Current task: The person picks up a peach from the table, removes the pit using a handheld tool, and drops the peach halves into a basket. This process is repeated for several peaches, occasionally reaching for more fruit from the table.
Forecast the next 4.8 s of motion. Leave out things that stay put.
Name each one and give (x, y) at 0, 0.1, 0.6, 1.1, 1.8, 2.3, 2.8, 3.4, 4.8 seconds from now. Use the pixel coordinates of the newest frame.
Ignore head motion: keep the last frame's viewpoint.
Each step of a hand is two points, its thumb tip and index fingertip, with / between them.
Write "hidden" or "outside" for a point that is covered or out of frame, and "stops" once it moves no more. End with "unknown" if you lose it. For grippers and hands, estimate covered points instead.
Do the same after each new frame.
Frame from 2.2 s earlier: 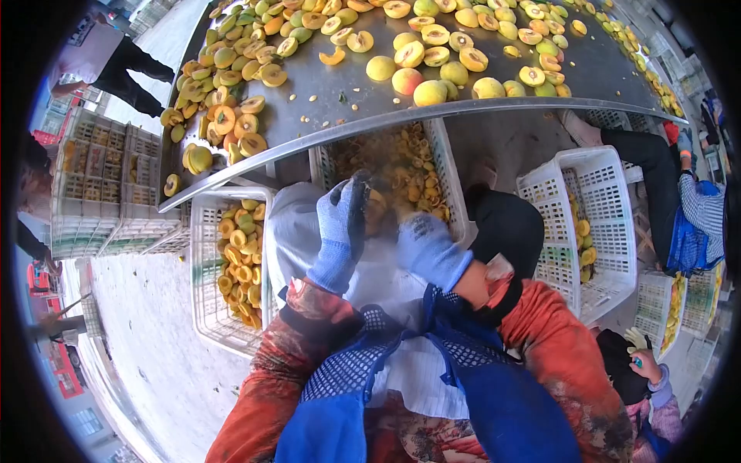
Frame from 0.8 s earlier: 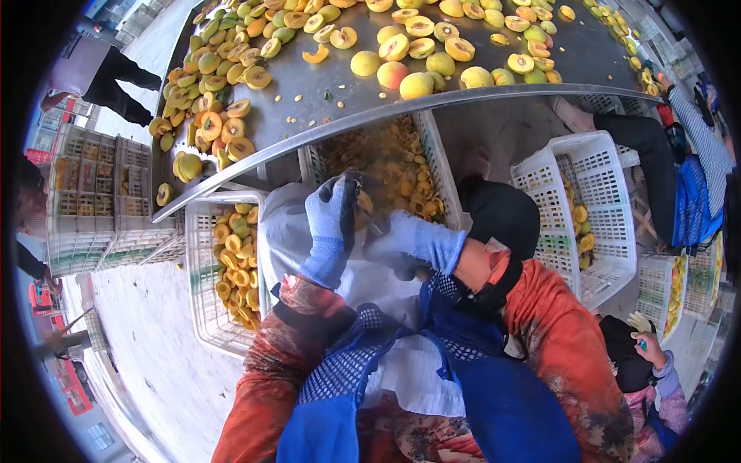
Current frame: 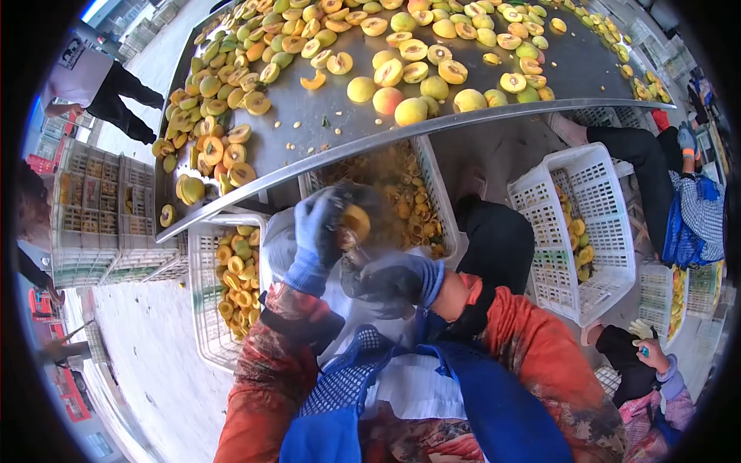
metal pitting tool: (353, 249) (352, 234) (398, 220) (386, 190) (364, 229) (370, 250) (378, 202) (391, 214) (363, 245)
yellow peach half: (353, 222) (306, 213) hidden hidden hidden hidden hidden hidden hidden
yellow-green peach half: (411, 112) (411, 112) (411, 112) (324, 151) (342, 212) (361, 213) (300, 223) hidden hidden
red-blushed yellow peach half: (388, 101) (388, 101) (388, 101) (388, 101) (388, 101) (388, 101) (388, 101) (391, 93) (339, 234)
left hand: (343, 201)/(355, 192) (280, 197)/(296, 186) (395, 113)/(372, 98) (330, 147)/(322, 119) (343, 210)/(333, 182) (344, 205)/(348, 182) (289, 221)/(284, 200) (397, 98)/(378, 89) (332, 222)/(332, 203)
right hand: (360, 281)/(353, 282) (370, 270)/(363, 274) (397, 236)/(407, 221) (386, 211)/(395, 198) (356, 253)/(364, 231) (367, 276)/(368, 282) (383, 247)/(377, 250) (402, 226)/(410, 220) (355, 265)/(363, 246)

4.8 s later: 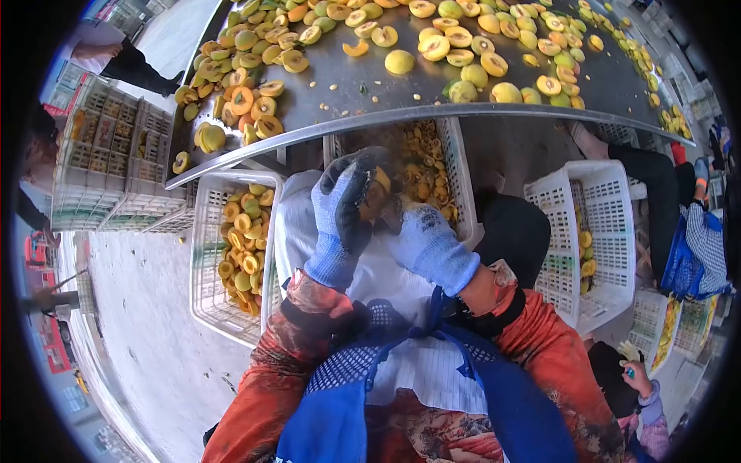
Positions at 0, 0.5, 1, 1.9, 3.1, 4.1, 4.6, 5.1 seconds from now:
metal pitting tool: (394, 210) (394, 222) (406, 234) (431, 201) (404, 144) (397, 206) (402, 221) (388, 218)
red-blushed yellow peach half: (375, 192) (386, 198) (397, 202) hidden hidden hidden hidden hidden
pale yellow peach half: (399, 61) (399, 61) (399, 61) (399, 61) (365, 169) (374, 192) (368, 187) (392, 183)
left hand: (377, 174)/(377, 156) (377, 172)/(387, 162) (386, 177)/(394, 172) (228, 225)/(218, 218) (368, 167)/(365, 134) (374, 173)/(375, 157) (389, 176)/(393, 158) (379, 165)/(391, 149)
right hand: (383, 228)/(393, 211) (380, 240)/(388, 238) (390, 256)/(395, 259) (418, 208)/(423, 203) (385, 178)/(398, 170) (385, 225)/(400, 206) (390, 248)/(384, 251) (410, 244)/(386, 237)

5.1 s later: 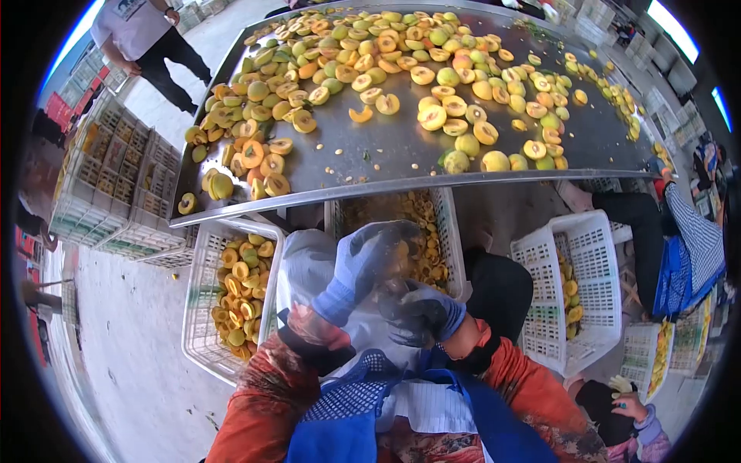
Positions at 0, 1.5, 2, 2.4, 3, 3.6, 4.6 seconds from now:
metal pitting tool: (394, 284) (384, 31) (353, 90) (396, 105) (394, 246) (401, 249) (388, 258)
yellow-green peach half: hidden hidden hidden (316, 113) (374, 262) (365, 246) (373, 244)
left hand: (387, 238)/(397, 224) (295, 80)/(279, 68) (332, 123)/(338, 113) (316, 114)/(321, 88) (365, 253)/(377, 243) (377, 260)/(366, 228) (369, 239)/(368, 220)
right hand: (412, 305)/(392, 300) (379, 40)/(386, 40) (356, 99)/(357, 95) (381, 124)/(387, 110) (382, 261)/(385, 251) (388, 270)/(398, 262) (380, 270)/(394, 256)

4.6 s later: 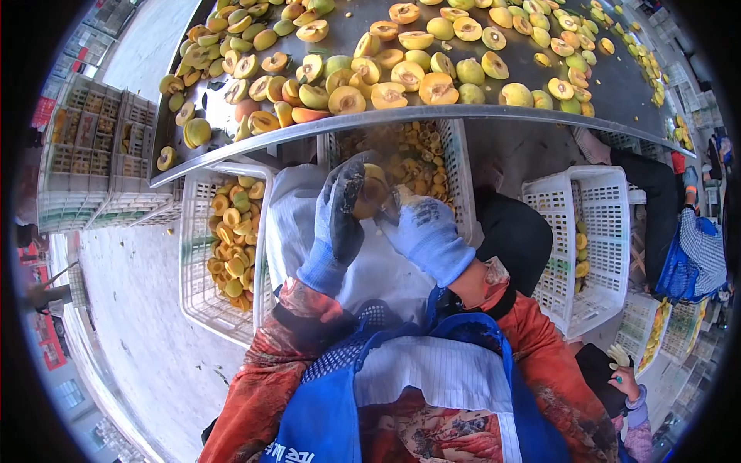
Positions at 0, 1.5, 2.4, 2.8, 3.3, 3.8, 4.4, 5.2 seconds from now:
metal pitting tool: (389, 204) (398, 224) (425, 199) (445, 182) (425, 153) (395, 196) (401, 218) (400, 236)
yellow peach half: (346, 101) (346, 101) (346, 101) (346, 101) (369, 132) (377, 203) (378, 209) (382, 197)
left hand: (364, 185)/(363, 159) (391, 178)/(389, 163) (214, 189)/(196, 174) (355, 103)/(343, 81) (364, 127)/(363, 108) (376, 184)/(381, 167) (361, 182)/(380, 178) (396, 193)/(396, 188)
right hand: (380, 219)/(396, 201) (384, 247)/(388, 247) (426, 212)/(435, 193) (440, 194)/(450, 172) (411, 180)/(420, 162) (375, 218)/(385, 202) (399, 238)/(407, 215) (395, 272)/(394, 272)

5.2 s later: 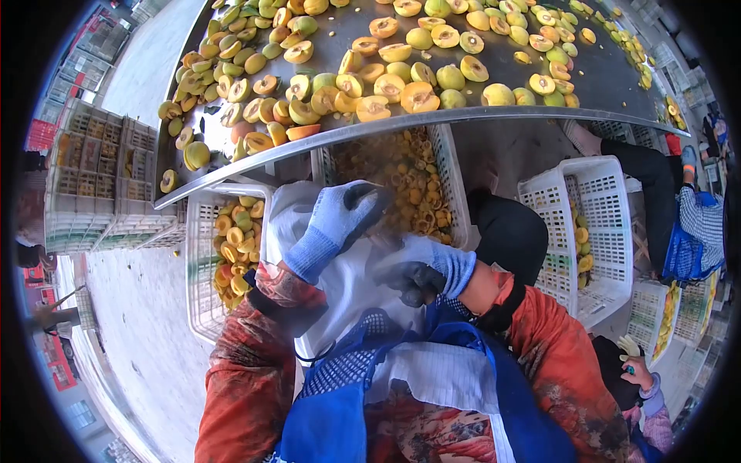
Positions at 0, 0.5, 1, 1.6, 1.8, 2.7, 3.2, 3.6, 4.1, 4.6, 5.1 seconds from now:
metal pitting tool: (386, 238) (410, 207) (406, 198) (372, 171) (362, 189) (384, 229) (386, 240) (377, 240) (407, 201) (406, 202) (397, 199)
orange-yellow peach half: (373, 109) (373, 109) (373, 109) (363, 209) (364, 204) (371, 205) (375, 206) (370, 204) hidden hidden hidden
red-orange peach half: (303, 132) (303, 132) (303, 132) (303, 132) (303, 132) (303, 132) (303, 132) (303, 132) (303, 132) (301, 127) (293, 160)
left hand: (380, 198)/(381, 194) (238, 208)/(225, 192) (386, 107)/(368, 92) (348, 182)/(356, 165) (347, 185)/(358, 172) (348, 188)/(360, 179) (357, 190)/(365, 182) (369, 192)/(377, 184) (234, 184)/(222, 177) (303, 128)/(288, 105) (280, 143)/(291, 137)
right hand: (382, 272)/(383, 273) (415, 230)/(419, 220) (415, 216)/(423, 210) (368, 203)/(374, 185) (367, 216)/(374, 205) (375, 249)/(388, 234) (371, 263)/(382, 264) (383, 269)/(378, 269) (414, 217)/(423, 203) (406, 219)/(414, 207) (397, 221)/(409, 201)

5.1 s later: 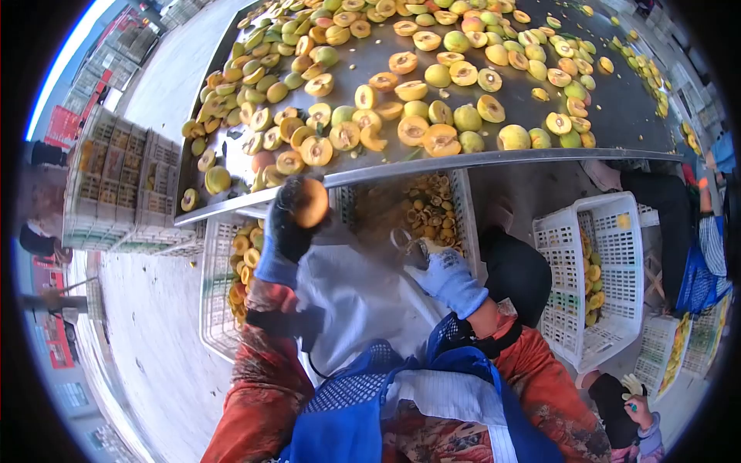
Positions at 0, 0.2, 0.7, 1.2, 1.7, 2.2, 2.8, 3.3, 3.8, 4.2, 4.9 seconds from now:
metal pitting tool: (406, 244) (374, 254) (380, 265) (384, 260) (391, 275) (384, 277) (417, 242) (414, 249) (368, 253) (379, 265) (388, 293)
red-orange peach half: (308, 203) (342, 235) (358, 254) (365, 246) (382, 252) (367, 247) hidden hidden hidden hidden hidden
yellow-green peach half: (316, 150) (316, 150) (316, 150) (316, 150) (316, 150) (316, 150) (308, 141) (317, 150) (352, 239) (365, 246) (383, 248)
left hand: (296, 187)/(307, 179) (328, 225)/(332, 208) (343, 245)/(351, 225) (352, 237)/(359, 218) (364, 233)/(376, 219) (348, 231)/(352, 217) (324, 152)/(302, 140) (312, 153)/(307, 135) (323, 227)/(348, 214) (337, 242)/(352, 226) (365, 244)/(376, 231)
right hand: (405, 266)/(418, 247) (381, 277)/(394, 259) (372, 281)/(388, 267) (379, 278)/(391, 258) (374, 301)/(381, 294) (393, 307)/(380, 304) (421, 259)/(432, 245) (414, 270)/(428, 255) (378, 277)/(391, 257) (373, 288)/(387, 266) (370, 318)/(375, 317)

